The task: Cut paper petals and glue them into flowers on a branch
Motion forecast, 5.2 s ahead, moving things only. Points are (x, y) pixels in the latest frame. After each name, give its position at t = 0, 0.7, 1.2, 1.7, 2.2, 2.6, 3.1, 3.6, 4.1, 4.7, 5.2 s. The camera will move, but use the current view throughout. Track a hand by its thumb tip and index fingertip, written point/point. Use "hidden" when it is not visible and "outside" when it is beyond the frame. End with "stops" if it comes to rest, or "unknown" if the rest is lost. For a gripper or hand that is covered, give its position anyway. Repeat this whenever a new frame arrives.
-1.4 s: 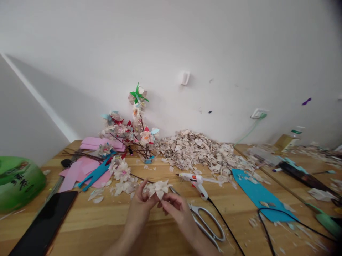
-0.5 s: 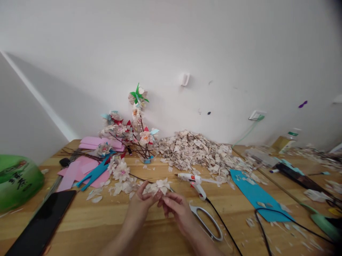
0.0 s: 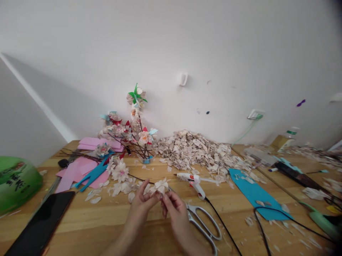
white paper flower with pink center: (160, 187) (162, 188) (158, 197) (159, 198) (161, 206) (163, 203) (171, 184) (164, 188) (148, 218) (141, 230) (135, 237)
left hand: (161, 192)/(149, 178) (164, 196)/(150, 177) (166, 201)/(145, 179) (165, 204)/(145, 181) (165, 212)/(143, 184) (163, 207)/(146, 178) (150, 189)/(147, 169) (139, 170)/(138, 169) (138, 195)/(145, 198) (138, 212)/(139, 203) (139, 218)/(139, 212)
right hand: (164, 194)/(161, 202) (166, 194)/(161, 201) (164, 202)/(158, 208) (164, 202)/(158, 211) (163, 209)/(160, 219) (164, 212)/(161, 219) (171, 192)/(171, 199) (164, 199)/(164, 204) (157, 214)/(152, 226) (158, 207)/(153, 202) (177, 184)/(176, 181)

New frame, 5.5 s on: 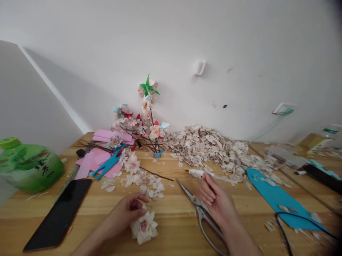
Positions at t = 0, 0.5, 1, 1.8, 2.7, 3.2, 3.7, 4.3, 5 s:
white paper flower with pink center: (144, 226) (151, 223) stops
white hot glue gun: (203, 174) (203, 174) (203, 174) (203, 174) (203, 174) (203, 174) (203, 174) (206, 177) (199, 198)
small white paper petal: hidden hidden hidden hidden (164, 196) (161, 195) (164, 195) (159, 182) (163, 181)
left hand: (149, 210)/(148, 203) (152, 208)/(151, 203) (144, 192)/(143, 189) (133, 182)/(132, 178) (153, 193)/(150, 183) (162, 193)/(155, 179) (166, 193)/(161, 181) (165, 184)/(157, 177) (163, 176)/(152, 173)
right hand: (206, 175)/(204, 180) (233, 189)/(240, 195) (201, 206)/(209, 221) (167, 187)/(162, 186) (165, 192)/(159, 194) (162, 198)/(160, 187) (163, 198)/(171, 198) (209, 189)/(210, 180) (191, 204)/(188, 190)

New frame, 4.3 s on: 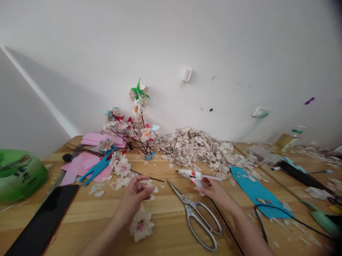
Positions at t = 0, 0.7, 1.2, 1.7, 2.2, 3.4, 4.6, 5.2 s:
white paper flower with pink center: (142, 225) (142, 225) (142, 225) (142, 225) (142, 225) (142, 225) (161, 199) (171, 200)
white hot glue gun: (194, 176) (187, 196) (186, 197) (186, 197) (187, 197) (192, 178) stops
small white paper petal: (149, 183) (152, 182) (154, 182) (153, 182) (154, 182) (140, 181) (142, 184) (135, 184)
left hand: (154, 184)/(147, 178) (152, 177)/(142, 175) (153, 177)/(142, 175) (153, 178)/(143, 175) (154, 178)/(144, 175) (142, 181)/(136, 175) (142, 185)/(147, 179) (137, 184)/(136, 175)
right hand: (197, 187)/(198, 180) (180, 203)/(178, 190) (179, 205)/(178, 193) unknown

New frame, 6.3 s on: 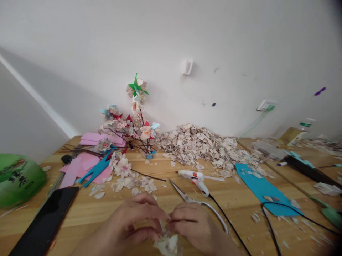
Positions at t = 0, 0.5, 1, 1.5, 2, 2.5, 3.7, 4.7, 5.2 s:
white paper flower with pink center: (167, 244) (167, 245) (167, 246) (171, 232) (170, 218) (169, 212) (169, 208) (169, 205) (168, 205)
left hand: (158, 233)/(172, 220) (158, 230)/(170, 220) (160, 236)/(172, 221) (155, 207)/(166, 190) (151, 204)/(159, 181) (150, 195)/(156, 176) (149, 187)/(153, 174) (148, 180)/(155, 178) (148, 181)/(157, 177)
right hand: (173, 229)/(167, 234) (175, 229)/(166, 237) (175, 233)/(166, 239) (174, 224)/(172, 231) (166, 214)/(174, 218) (164, 213)/(171, 218) (166, 204)/(167, 208) unknown

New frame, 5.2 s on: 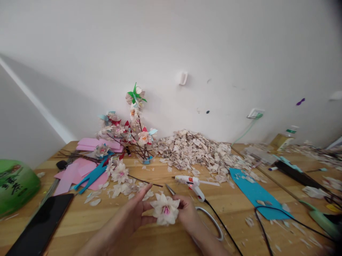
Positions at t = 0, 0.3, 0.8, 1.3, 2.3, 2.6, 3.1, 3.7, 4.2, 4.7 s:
white paper flower with pink center: (165, 209) (165, 210) (166, 206) (158, 215) (161, 213) (158, 213) (161, 210) (144, 215) (138, 217) (135, 210)
left hand: (146, 185)/(154, 183) (146, 186)/(155, 183) (140, 184)/(150, 184) (133, 198)/(130, 192) (137, 207)/(144, 200) (135, 204)/(145, 199) (127, 197)/(136, 196) (132, 201)/(141, 201) (138, 213)/(139, 198) (132, 210)/(135, 201)
right hand: (162, 211)/(173, 212) (162, 209)/(168, 215) (162, 206)/(168, 209) (164, 211)/(164, 216) (156, 217)/(161, 214) (153, 219)/(157, 214) (156, 215)/(158, 209) (156, 209)/(147, 210) (154, 220)/(138, 216) (159, 195)/(155, 190)

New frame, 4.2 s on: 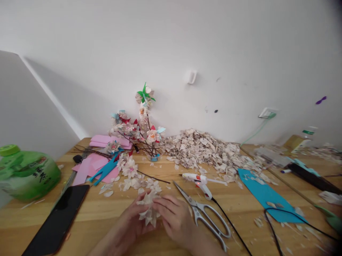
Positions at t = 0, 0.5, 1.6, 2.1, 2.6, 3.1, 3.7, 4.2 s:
white paper flower with pink center: (150, 208) (146, 202) (141, 200) (145, 203) (128, 189) (135, 195) (138, 196) (138, 196)
brown branch with pale paper flowers: (136, 170) (136, 170) (134, 168) (141, 155) (152, 163) (146, 168) (144, 173) (144, 173)
left hand: (149, 205)/(150, 191) (144, 202)/(147, 193) (139, 201)/(141, 192) (143, 205)/(145, 191) (126, 189)/(123, 185) (138, 195)/(135, 184) (143, 197)/(138, 184) (143, 198)/(138, 180)
right hand: (164, 212)/(150, 207) (168, 190)/(163, 185) (161, 178)/(159, 177) (167, 187)/(162, 185) (178, 203)/(173, 201) (175, 188)/(168, 188) (200, 216)/(195, 204) (211, 227)/(205, 216)

